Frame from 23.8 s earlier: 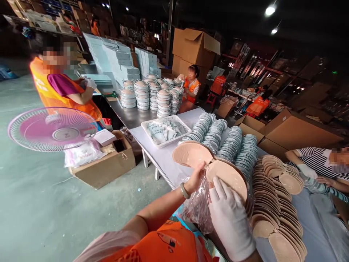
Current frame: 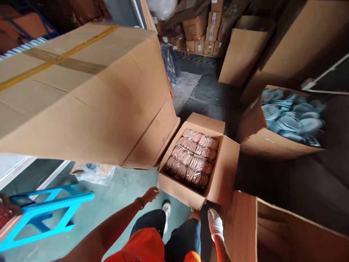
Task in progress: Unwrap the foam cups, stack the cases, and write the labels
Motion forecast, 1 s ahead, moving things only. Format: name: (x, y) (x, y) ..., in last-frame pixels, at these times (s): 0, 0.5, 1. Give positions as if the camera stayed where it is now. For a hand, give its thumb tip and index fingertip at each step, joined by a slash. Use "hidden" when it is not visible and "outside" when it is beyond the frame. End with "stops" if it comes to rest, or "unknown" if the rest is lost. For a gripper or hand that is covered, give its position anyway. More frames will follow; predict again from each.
left hand: (162, 193)/(159, 192) (163, 196)/(162, 198) (161, 186)/(161, 190)

